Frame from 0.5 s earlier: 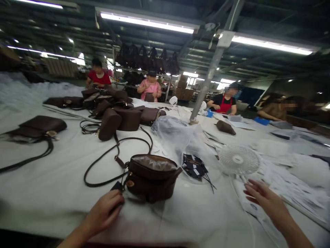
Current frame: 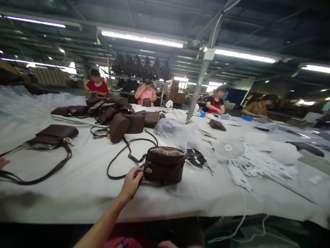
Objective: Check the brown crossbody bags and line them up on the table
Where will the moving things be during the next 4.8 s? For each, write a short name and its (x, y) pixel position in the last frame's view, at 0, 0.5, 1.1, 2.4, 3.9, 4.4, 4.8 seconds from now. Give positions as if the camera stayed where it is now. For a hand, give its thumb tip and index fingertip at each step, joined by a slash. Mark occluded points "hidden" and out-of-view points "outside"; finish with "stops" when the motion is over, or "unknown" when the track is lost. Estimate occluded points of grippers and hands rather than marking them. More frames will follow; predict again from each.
brown crossbody bag: (164, 167) (164, 167) (155, 171) hidden (174, 165) (164, 170) (159, 172)
black hang tag: (136, 187) (133, 184) (129, 174) hidden hidden hidden (131, 178)
left hand: (142, 173)/(143, 173) (139, 152)/(143, 156) (147, 143)/(146, 142) unknown

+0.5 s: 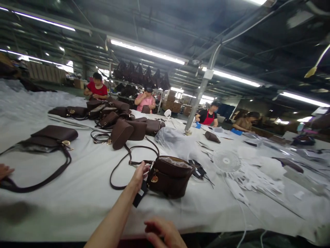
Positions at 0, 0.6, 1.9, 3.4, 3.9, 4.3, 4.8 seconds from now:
brown crossbody bag: (170, 178) (165, 182) hidden (180, 178) (174, 181) stops
black hang tag: (140, 194) (140, 183) hidden hidden hidden (146, 188) (145, 188)
left hand: (146, 161)/(149, 164) (158, 153)/(156, 151) unknown

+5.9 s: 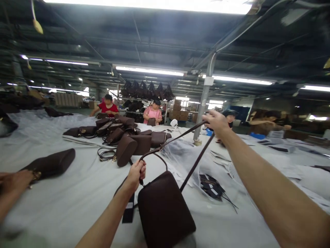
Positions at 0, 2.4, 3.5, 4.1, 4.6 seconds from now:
brown crossbody bag: (165, 210) (174, 207) (164, 195) (158, 199) (161, 200)
black hang tag: (128, 209) hidden (137, 206) (125, 209) hidden
left hand: (144, 158)/(143, 163) (161, 164)/(160, 160) (134, 135)/(135, 140) (167, 143)/(163, 147) (166, 141)/(164, 147)
right hand: (201, 115)/(203, 112) (171, 167)/(170, 167) (187, 174)/(187, 180) (177, 144)/(178, 149) (170, 156)/(166, 159)

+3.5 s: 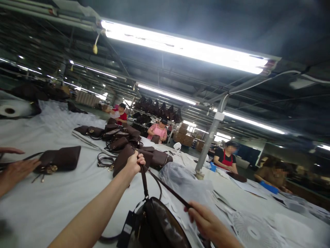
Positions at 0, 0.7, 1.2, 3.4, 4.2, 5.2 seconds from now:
brown crossbody bag: (157, 227) (151, 230) (153, 232) (175, 231) (175, 229) (171, 233)
black hang tag: (127, 230) (115, 229) hidden (152, 225) (150, 233) (141, 236)
left hand: (141, 150)/(141, 155) (173, 167)/(168, 170) (172, 165)/(168, 171) (171, 190)/(167, 189) stops
right hand: (187, 210)/(186, 217) (182, 172)/(182, 177) (172, 183)/(167, 185) (194, 229)/(192, 224) outside outside

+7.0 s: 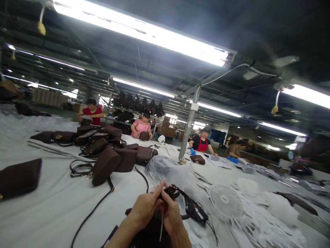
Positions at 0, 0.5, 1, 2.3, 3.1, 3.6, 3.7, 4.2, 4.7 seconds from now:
brown crossbody bag: (150, 231) (149, 239) (151, 240) (152, 238) (153, 238) (152, 239) (152, 239) (153, 237) (154, 233)
white paper strip: (162, 220) (161, 205) (163, 204) (160, 198) (160, 201) (160, 201) (160, 200) (160, 196) (163, 183)
left hand: (158, 202)/(163, 183) (156, 185)/(158, 192) (158, 189)/(160, 196) (155, 198)/(157, 200) (156, 196)/(159, 196) (155, 196)/(160, 193) (156, 198)/(161, 194) (155, 197)/(158, 198) (161, 196)/(161, 193)
right hand: (163, 193)/(163, 184) (158, 196)/(160, 192) (159, 212)/(158, 193) (159, 194)/(159, 200) (160, 196)/(162, 201) (161, 194)/(162, 202) (161, 193)/(162, 201) (160, 188)/(159, 192) (163, 172)/(164, 176)

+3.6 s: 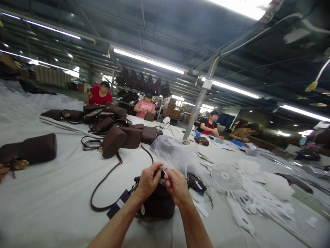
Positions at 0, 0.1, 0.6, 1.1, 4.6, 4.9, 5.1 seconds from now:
brown crossbody bag: (156, 202) (156, 202) (157, 200) (158, 198) hidden (156, 192) (159, 191)
white paper strip: (164, 174) (165, 173) (164, 169) (168, 159) hidden hidden hidden
right hand: (166, 168)/(167, 174) (166, 167)/(166, 174) (165, 163)/(163, 166) (168, 149)/(169, 153) unknown

